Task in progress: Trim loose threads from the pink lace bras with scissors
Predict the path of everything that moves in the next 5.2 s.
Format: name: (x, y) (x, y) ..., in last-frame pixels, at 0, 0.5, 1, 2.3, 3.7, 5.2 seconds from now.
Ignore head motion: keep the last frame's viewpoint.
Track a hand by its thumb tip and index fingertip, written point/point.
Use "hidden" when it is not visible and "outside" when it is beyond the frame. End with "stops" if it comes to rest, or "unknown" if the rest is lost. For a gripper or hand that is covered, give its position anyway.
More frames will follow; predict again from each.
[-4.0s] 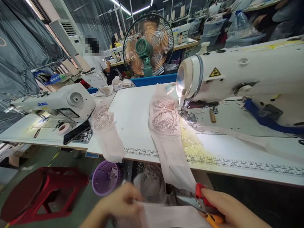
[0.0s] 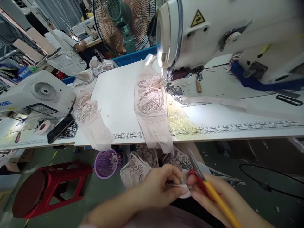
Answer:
scissors with red and yellow handles: (204, 184) (191, 184) (181, 184) (215, 187) hidden (188, 200)
pink lace bra: (181, 186) (172, 180) (170, 190) (183, 186) (184, 189) (171, 180)
left hand: (187, 193)/(181, 181) (152, 170)/(152, 169) (168, 182)/(167, 180) (172, 180)/(172, 162) (186, 182)/(180, 183) (167, 173)/(167, 172)

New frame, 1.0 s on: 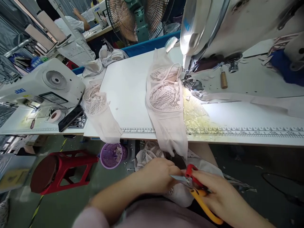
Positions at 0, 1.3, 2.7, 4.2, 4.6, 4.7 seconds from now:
scissors with red and yellow handles: (194, 186) (234, 194) hidden (200, 202) (216, 191) (213, 186)
pink lace bra: (181, 190) (198, 189) (199, 192) (183, 181) (184, 188) (188, 191)
left hand: (179, 182)/(177, 179) (188, 182)/(188, 163) (202, 185)/(193, 184) (182, 173)/(179, 172) (183, 182)/(181, 178) (189, 184)/(186, 181)
right hand: (197, 188)/(197, 192) (216, 194)/(208, 180) unknown

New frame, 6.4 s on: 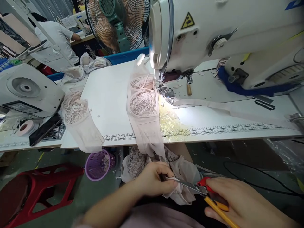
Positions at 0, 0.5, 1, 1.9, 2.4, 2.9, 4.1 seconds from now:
left hand: (178, 186)/(172, 187) (178, 186)/(173, 186) (187, 189)/(174, 188) (189, 186)/(173, 185) (184, 182)/(173, 183) (185, 178)/(174, 182) (183, 178)/(174, 182)

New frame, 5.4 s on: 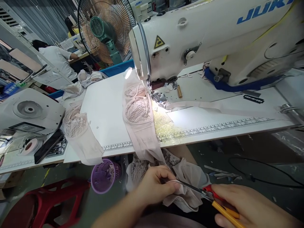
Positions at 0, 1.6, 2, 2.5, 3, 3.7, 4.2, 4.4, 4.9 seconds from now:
scissors with red and yellow handles: (210, 198) hidden (194, 179) (198, 178) (194, 179) (192, 183) (192, 183) (190, 183) (187, 180)
pink lace bra: (183, 194) (173, 196) (174, 194) (174, 191) (176, 192) (175, 191) stops
left hand: (183, 186)/(176, 189) (174, 172)/(172, 174) (176, 171)/(175, 172) (159, 179)/(162, 175) (174, 178)/(172, 178) (174, 177)/(167, 172) (175, 177)/(171, 176) (173, 176)/(169, 175) (172, 176)/(167, 175)

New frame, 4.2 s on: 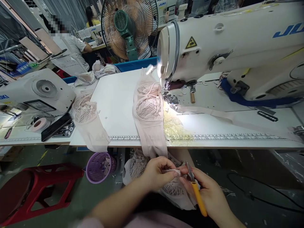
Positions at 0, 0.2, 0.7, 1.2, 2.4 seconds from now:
scissors with red and yellow handles: (194, 182) (193, 182) (189, 180) (194, 181) (198, 191)
left hand: (179, 174)/(174, 173) (177, 173)/(172, 172) (176, 173)/(170, 172) (176, 174)/(172, 173) (181, 182)/(172, 178)
right hand: (180, 176)/(178, 173) (180, 175)/(178, 172) (176, 176)/(176, 175) (177, 176)/(179, 179) (183, 182)/(184, 184)

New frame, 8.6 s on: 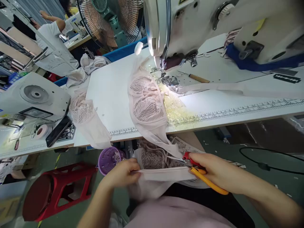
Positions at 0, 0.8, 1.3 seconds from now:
scissors with red and yellow handles: (192, 165) (192, 159) (190, 159)
pink lace bra: (159, 176) (184, 181) (186, 182)
left hand: (138, 175)/(135, 178) (183, 174)/(175, 172) (185, 170)/(177, 172)
right hand: (191, 169)/(201, 169) (189, 173)/(195, 168) (191, 175)/(195, 167)

